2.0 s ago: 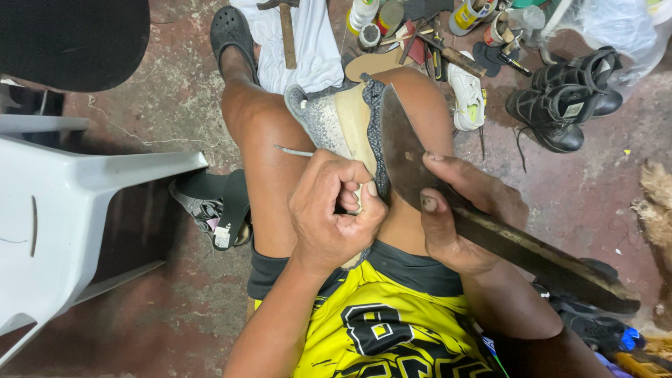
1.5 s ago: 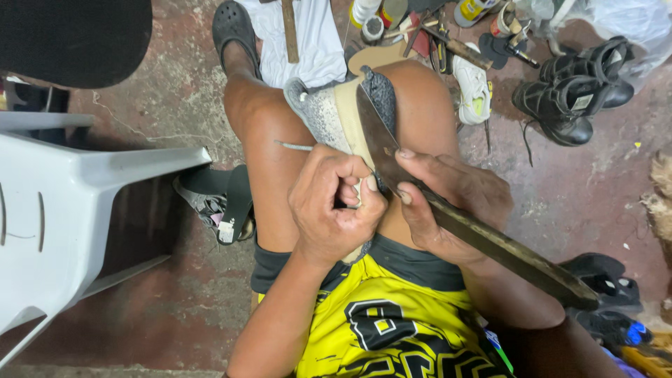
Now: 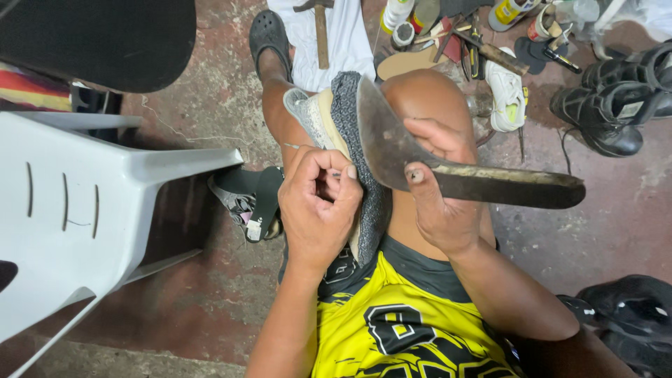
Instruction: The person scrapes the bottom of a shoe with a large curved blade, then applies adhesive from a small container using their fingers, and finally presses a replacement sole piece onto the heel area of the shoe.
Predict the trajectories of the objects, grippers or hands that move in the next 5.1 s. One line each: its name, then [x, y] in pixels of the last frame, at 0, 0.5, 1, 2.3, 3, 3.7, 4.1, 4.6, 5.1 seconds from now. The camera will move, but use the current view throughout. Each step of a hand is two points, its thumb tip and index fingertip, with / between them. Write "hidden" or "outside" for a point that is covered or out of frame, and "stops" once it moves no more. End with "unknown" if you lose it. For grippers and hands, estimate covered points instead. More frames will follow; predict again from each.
gray knit sneaker with cream midsole: [354, 153] [351, 155] [350, 158] [344, 158] [340, 159] [351, 157] [358, 151] [351, 161] [355, 181]
large curved blade knife: [446, 176] [441, 177] [442, 200] [407, 225] [402, 217] [491, 199] [491, 191] [510, 185] [567, 208]
left hand: [351, 169]/[343, 169] [348, 164]/[340, 163] [351, 170]/[342, 169] [357, 173]/[346, 169] [356, 173]/[345, 168] [366, 177]/[348, 174] [366, 180]/[356, 180] [326, 163]/[323, 162] [354, 159]/[332, 126]
right hand: [411, 170]/[420, 127] [405, 169]/[412, 128] [398, 183]/[409, 148] [373, 193]/[377, 177] [365, 185]/[370, 169] [447, 173]/[453, 146] [439, 168]/[444, 146] [474, 171]/[470, 146] [531, 183]/[500, 197]

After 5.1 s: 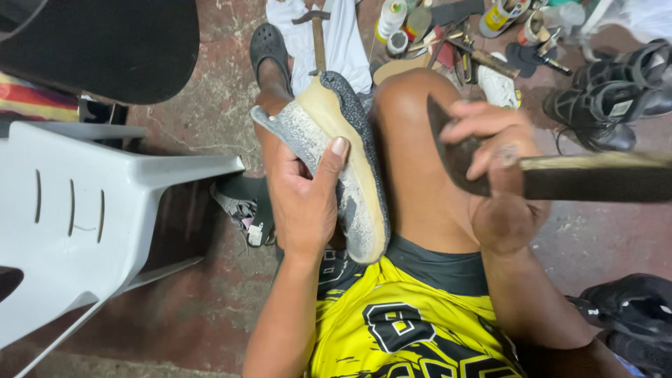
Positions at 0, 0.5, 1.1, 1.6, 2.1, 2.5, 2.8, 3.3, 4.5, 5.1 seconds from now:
gray knit sneaker with cream midsole: [341, 166] [350, 174] [318, 169] [294, 163] [293, 162] [314, 164] [330, 170] [354, 203] [347, 208] [344, 204]
large curved blade knife: [530, 176] [411, 146] [411, 111] [402, 113] [411, 120] [407, 119] [429, 125] [445, 169] [418, 174] [408, 189]
left hand: [339, 145]/[319, 115] [343, 131]/[336, 118] [296, 129]/[306, 113] [261, 130]/[275, 107] [274, 137]/[273, 115] [309, 144]/[298, 128] [330, 157]/[321, 141] [346, 188]/[341, 157] [332, 173]/[355, 166] [328, 169]/[348, 160]
right hand: [496, 155]/[473, 172] [368, 158]/[396, 164] [394, 109]/[394, 133] [398, 103]/[391, 133] [426, 89]/[388, 91] [409, 97]/[384, 84] [410, 118]/[407, 90] [404, 149]/[410, 126] [371, 159]/[371, 124] [367, 173]/[361, 141]

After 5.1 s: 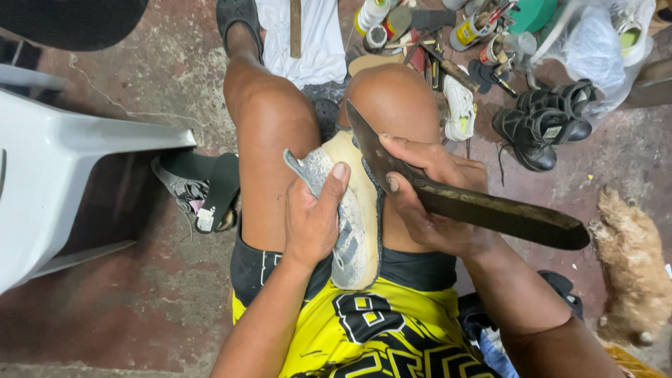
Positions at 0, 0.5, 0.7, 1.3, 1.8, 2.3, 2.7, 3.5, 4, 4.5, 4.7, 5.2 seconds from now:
large curved blade knife: [436, 195] [431, 202] [427, 208] [437, 208] [432, 184] [418, 159] [426, 188] [443, 204] [437, 178] [428, 166] [427, 164] [421, 163]
left hand: [341, 166]/[359, 159] [333, 159]/[352, 155] [331, 157]/[350, 153] [336, 151]/[353, 149] [335, 155]/[354, 147] [340, 160]/[355, 157] [329, 159]/[350, 152] [342, 166]/[354, 157] [348, 167]/[358, 169] stops
right hand: [390, 175]/[391, 141] [388, 180]/[393, 150] [385, 185]/[392, 156] [392, 185]/[401, 156] [387, 165]/[392, 136] [374, 144]/[373, 110] [377, 168]/[383, 134] [394, 180]/[400, 147] [388, 158]/[389, 124] [383, 149]/[381, 117] [382, 147]/[382, 115] [379, 139]/[380, 106]

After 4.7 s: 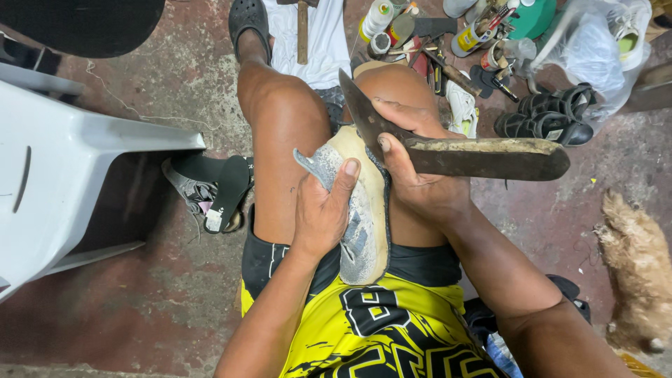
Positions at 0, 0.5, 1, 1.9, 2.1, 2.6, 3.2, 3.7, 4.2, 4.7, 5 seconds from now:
gray knit sneaker with cream midsole: [360, 202] [359, 202] [340, 192] [336, 187] [341, 189] [340, 194] [332, 202] [328, 201] [324, 196] [321, 201] [325, 202]
large curved blade knife: [425, 153] [419, 153] [482, 101] [382, 149] [383, 156] [379, 171] [364, 164] [368, 166] [418, 165] [384, 176] [377, 175]
left hand: [352, 163]/[361, 161] [351, 162]/[360, 157] [311, 156]/[335, 140] [314, 170]/[307, 169] [322, 171]/[316, 175] [316, 194]/[312, 187] [308, 193]/[301, 190] [307, 189]/[298, 191] [307, 187]/[300, 185] [310, 184]/[301, 182] [315, 181]/[304, 178]
right hand: [383, 137]/[382, 107] [380, 130]/[381, 99] [442, 89]/[418, 95] [340, 209]/[382, 183] [341, 216]/[380, 184] [338, 228]/[351, 152] [338, 230]/[373, 193] [335, 218]/[365, 187] [408, 151]/[375, 138] [343, 157]/[331, 138] [336, 157]/[327, 135]

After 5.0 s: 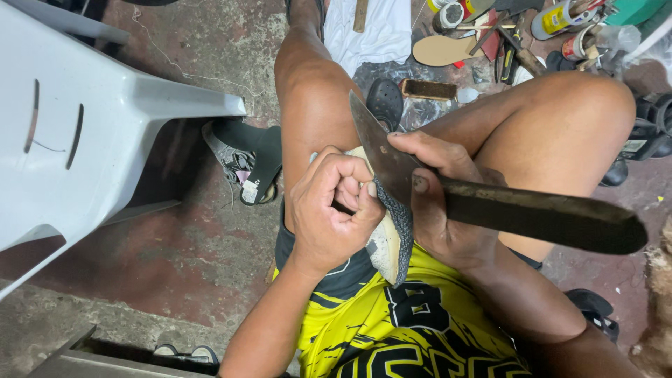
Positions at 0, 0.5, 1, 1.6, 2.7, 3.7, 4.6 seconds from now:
gray knit sneaker with cream midsole: [383, 210] [386, 208] [385, 210] [381, 208] [377, 205] [383, 214] [382, 179]
large curved blade knife: [462, 200] [455, 214] [479, 184] [476, 204] [470, 155] [421, 133] [393, 70]
left hand: [374, 183]/[365, 180] [377, 180]/[367, 176] [371, 177]/[363, 171] [362, 182]/[357, 181] [365, 177]/[359, 174] [389, 172]/[370, 175] [363, 157]/[351, 161]
right hand: [415, 169]/[406, 140] [407, 183]/[403, 155] [467, 165]/[429, 143] [433, 182]/[411, 152] [491, 136]/[440, 120] [446, 153]/[417, 136] [396, 52]/[389, 57]

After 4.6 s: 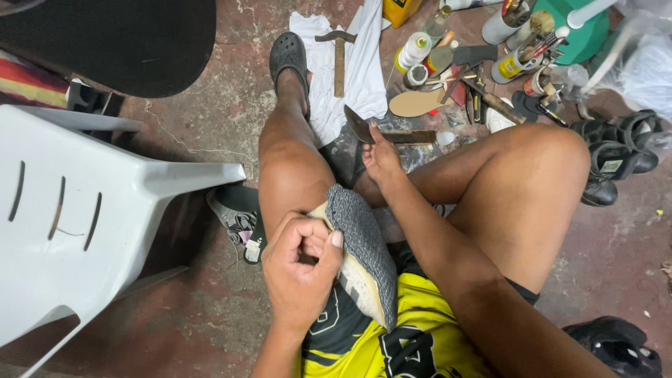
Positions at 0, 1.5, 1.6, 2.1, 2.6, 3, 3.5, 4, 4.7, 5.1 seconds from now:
gray knit sneaker with cream midsole: [357, 252] [450, 222] [476, 245] [457, 271] [441, 274] [437, 292] [428, 292] [362, 284] [322, 287] [356, 244]
large curved blade knife: [370, 134] hidden hidden hidden hidden hidden hidden hidden [397, 172] [401, 150]
left hand: [338, 234]/[327, 239] [459, 225]/[444, 222] [479, 227]/[462, 229] [472, 228]/[457, 224] [477, 224]/[459, 224] [478, 236]/[464, 229] [436, 248]/[425, 249] [316, 276]/[312, 278] [278, 278]/[270, 276] [323, 252]/[320, 248]
right hand: [369, 119]/[364, 124] outside/[193, 4] [244, 114]/[159, 144] [215, 288]/outside outside outside [521, 252]/[505, 229] [449, 189]/[437, 193] [402, 162]/[405, 165] [382, 171]/[387, 169]

